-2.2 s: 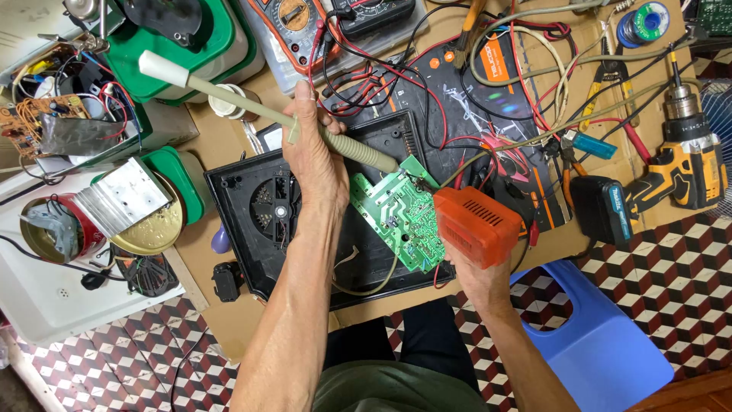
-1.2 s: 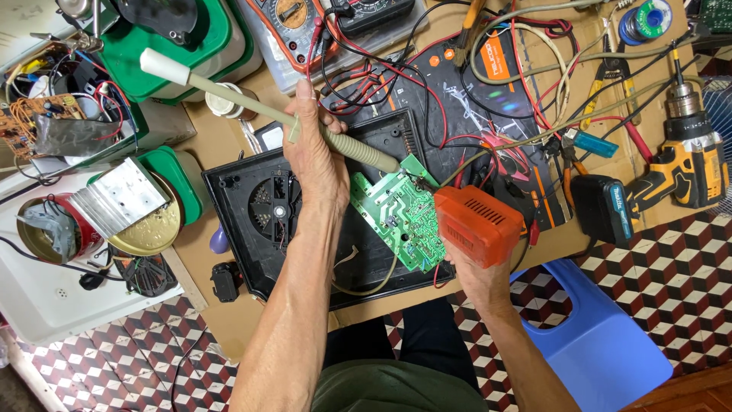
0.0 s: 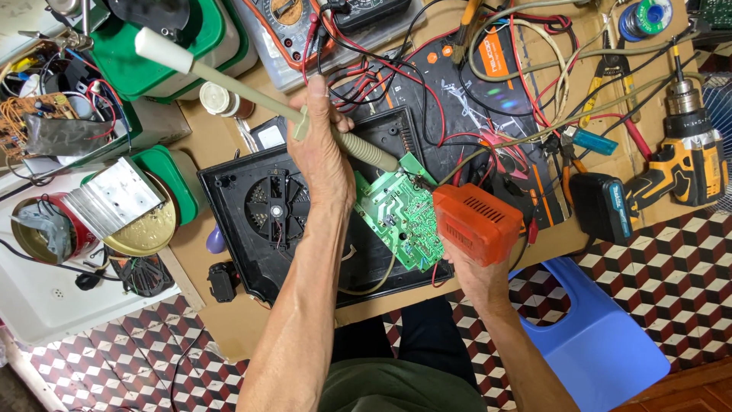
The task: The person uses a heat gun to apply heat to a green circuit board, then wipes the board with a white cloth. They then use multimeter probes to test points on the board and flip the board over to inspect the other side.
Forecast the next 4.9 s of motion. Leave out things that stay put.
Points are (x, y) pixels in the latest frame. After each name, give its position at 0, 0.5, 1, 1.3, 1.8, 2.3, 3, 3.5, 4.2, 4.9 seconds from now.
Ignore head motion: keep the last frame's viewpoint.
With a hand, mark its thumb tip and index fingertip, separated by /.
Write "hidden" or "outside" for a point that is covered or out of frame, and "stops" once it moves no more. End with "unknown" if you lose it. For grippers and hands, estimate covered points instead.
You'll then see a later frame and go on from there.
beige desoldering pump: (303, 120) (306, 123) (275, 127) (296, 163) stops
orange soldering gun: (476, 222) (481, 223) (529, 232) (535, 209) (523, 161) stops
green circuit board: (404, 213) (404, 213) (404, 213) (404, 213) (407, 212) (384, 217) (393, 220) (393, 221) (394, 223) (400, 223)
left hand: (314, 86)/(322, 98) (320, 88)/(319, 92) (303, 112)/(270, 111) (314, 171)/(280, 143) (355, 183)/(350, 180) (349, 202)/(342, 198) (373, 192)/(389, 179) (381, 195)/(388, 180) (372, 177)/(394, 172) (373, 192)/(374, 192)
right hand: (442, 234)/(444, 233) (447, 237)/(452, 234) (492, 237)/(494, 227) (513, 210)/(496, 211) (506, 162)/(491, 170) (376, 260)/(425, 186) (394, 270)/(420, 179) (395, 273)/(418, 182) (407, 276)/(417, 180) (413, 270)/(410, 189)

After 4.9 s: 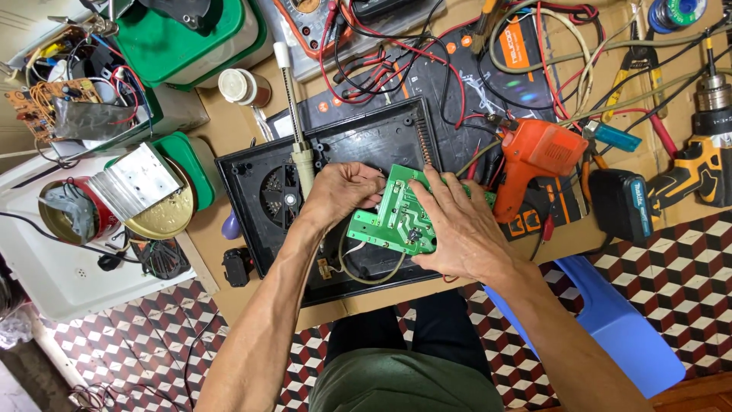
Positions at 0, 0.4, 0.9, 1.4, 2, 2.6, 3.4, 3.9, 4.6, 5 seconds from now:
orange soldering gun: (538, 154) (538, 154) (538, 154) (538, 154) (538, 154) (532, 151) (528, 211) (467, 219) stops
green circuit board: (406, 214) (405, 216) (403, 215) (405, 212) (408, 213) (424, 214) (418, 216) (401, 216) stops
right hand: (418, 261)/(417, 181) (419, 262)/(415, 183) (418, 263)/(415, 183) (412, 256)/(412, 187) (411, 259)/(417, 188) (493, 178)/(516, 181) (483, 233)/(479, 220) (440, 241)/(441, 235) stops

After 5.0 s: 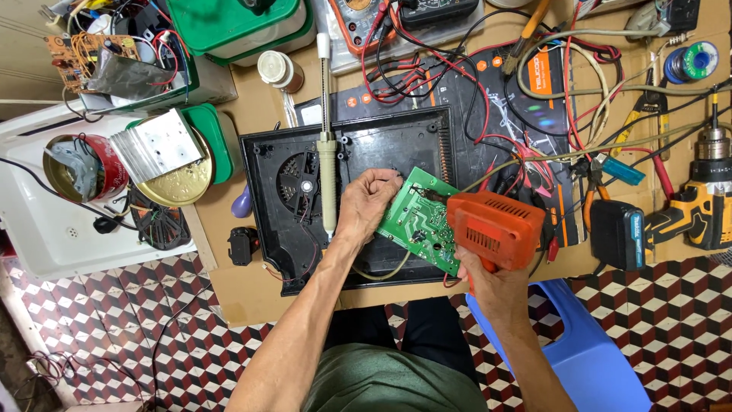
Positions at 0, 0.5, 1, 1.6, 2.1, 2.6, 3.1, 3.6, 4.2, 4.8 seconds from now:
orange soldering gun: (494, 229) (496, 229) (497, 223) (497, 206) (520, 221) (605, 209) (595, 161) (586, 138) (591, 149) (598, 131)
green circuit board: (422, 220) (423, 220) (424, 220) (428, 224) (430, 225) (456, 204) stops
small black transistor: hidden hidden hidden hidden hidden (416, 179) (447, 195) (446, 202) (405, 234) (365, 242)
left hand: (399, 182)/(398, 178) (400, 182)/(400, 180) (402, 183)/(401, 179) (402, 181)/(399, 178) (388, 176)/(387, 173) (399, 183)/(402, 178) (427, 197)/(432, 191) (424, 206)/(432, 194) (384, 242)/(395, 225) (345, 251)/(352, 237)
right hand: (461, 251)/(461, 247) (464, 250)/(462, 246) (466, 247)/(465, 246) (472, 239)/(472, 242) (491, 249)/(486, 241) (578, 215)/(559, 221) (568, 159)/(549, 163) (554, 130)/(540, 138) (580, 137)/(557, 141) (603, 108)/(573, 109)

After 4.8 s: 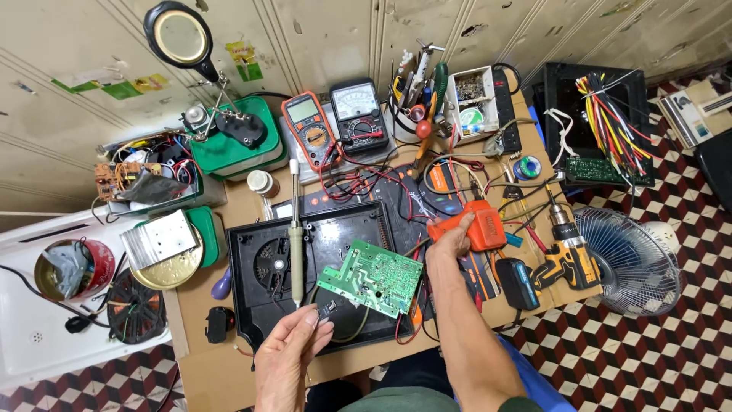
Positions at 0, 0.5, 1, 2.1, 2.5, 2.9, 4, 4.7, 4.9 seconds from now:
orange soldering gun: (478, 227) (466, 223) (515, 256) (517, 215) (523, 226) (537, 243) stops
small black transistor: (325, 311) (343, 305) (355, 303) (410, 277) (415, 281) (424, 280) (367, 299) (336, 311) (362, 293)
left hand: (310, 319)/(315, 310) (328, 312)/(334, 303) (341, 305)/(346, 296) (399, 286)/(401, 279) (404, 288)/(405, 282) (414, 288)/(415, 280) (353, 301)/(361, 289) (301, 316)/(310, 306) (269, 322)/(273, 312)
right hand: (474, 212)/(460, 214) (446, 221)/(442, 222) (508, 289)/(498, 274) (535, 224)/(516, 234) (546, 234)/(534, 247) (560, 244)/(554, 254) (401, 303)/(400, 285) (342, 320)/(345, 307) (369, 293)/(365, 293)

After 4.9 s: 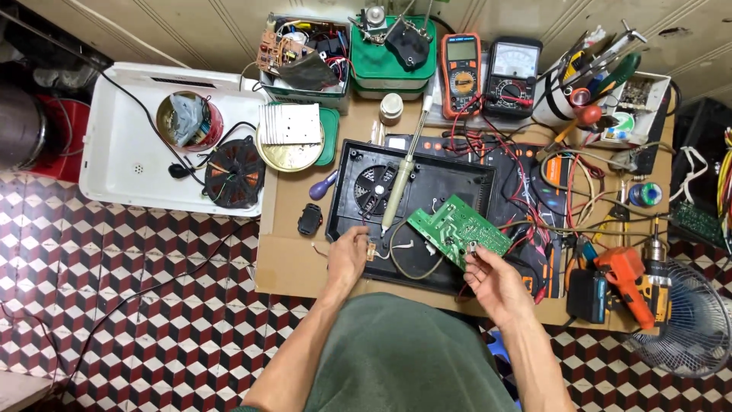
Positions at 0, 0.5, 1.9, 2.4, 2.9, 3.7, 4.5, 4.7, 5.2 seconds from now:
small black transistor: (471, 247) (495, 259) hidden (470, 242) (478, 244) (494, 248) (495, 257) (494, 261) (487, 262)
crumpled white cloth: hidden hidden (470, 254) (463, 232) (478, 244) (473, 254) (462, 257) (460, 257) (468, 280)
left hand: (363, 236)/(367, 229) (431, 256)/(426, 244) (465, 257)/(472, 249) (455, 223)/(460, 225) (474, 258)/(482, 237) (466, 243)/(478, 243) (458, 246)/(468, 236) (454, 243)/(461, 231) (468, 251)/(476, 253)
right hand: (481, 250)/(473, 249) (507, 263)/(495, 260) (480, 261)/(466, 254) (482, 252)/(468, 245) (486, 247)/(474, 236) (488, 259)/(503, 241) (488, 267)/(504, 253) (487, 269)/(504, 256) (486, 275)/(505, 256)

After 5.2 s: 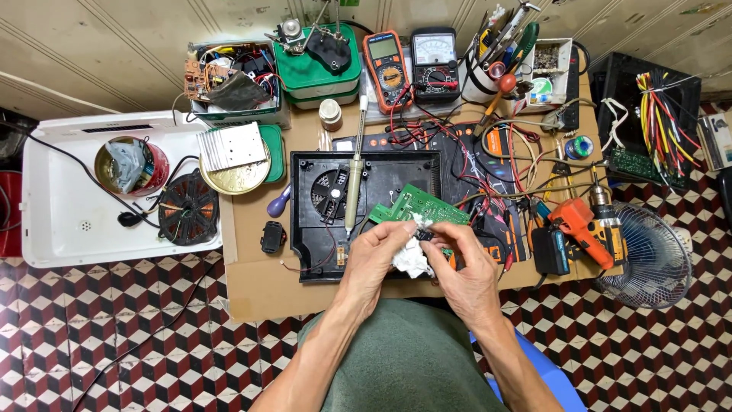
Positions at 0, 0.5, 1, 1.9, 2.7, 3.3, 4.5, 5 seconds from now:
crumpled white cloth: (412, 255) (425, 258) stops
left hand: (405, 228)/(415, 229) (411, 236)/(420, 234) (412, 238)/(418, 233) (412, 241)/(417, 235) stops
right hand: (426, 247)/(439, 225) (440, 242)/(432, 227) (441, 235)/(434, 219) (438, 235)/(430, 221) stops

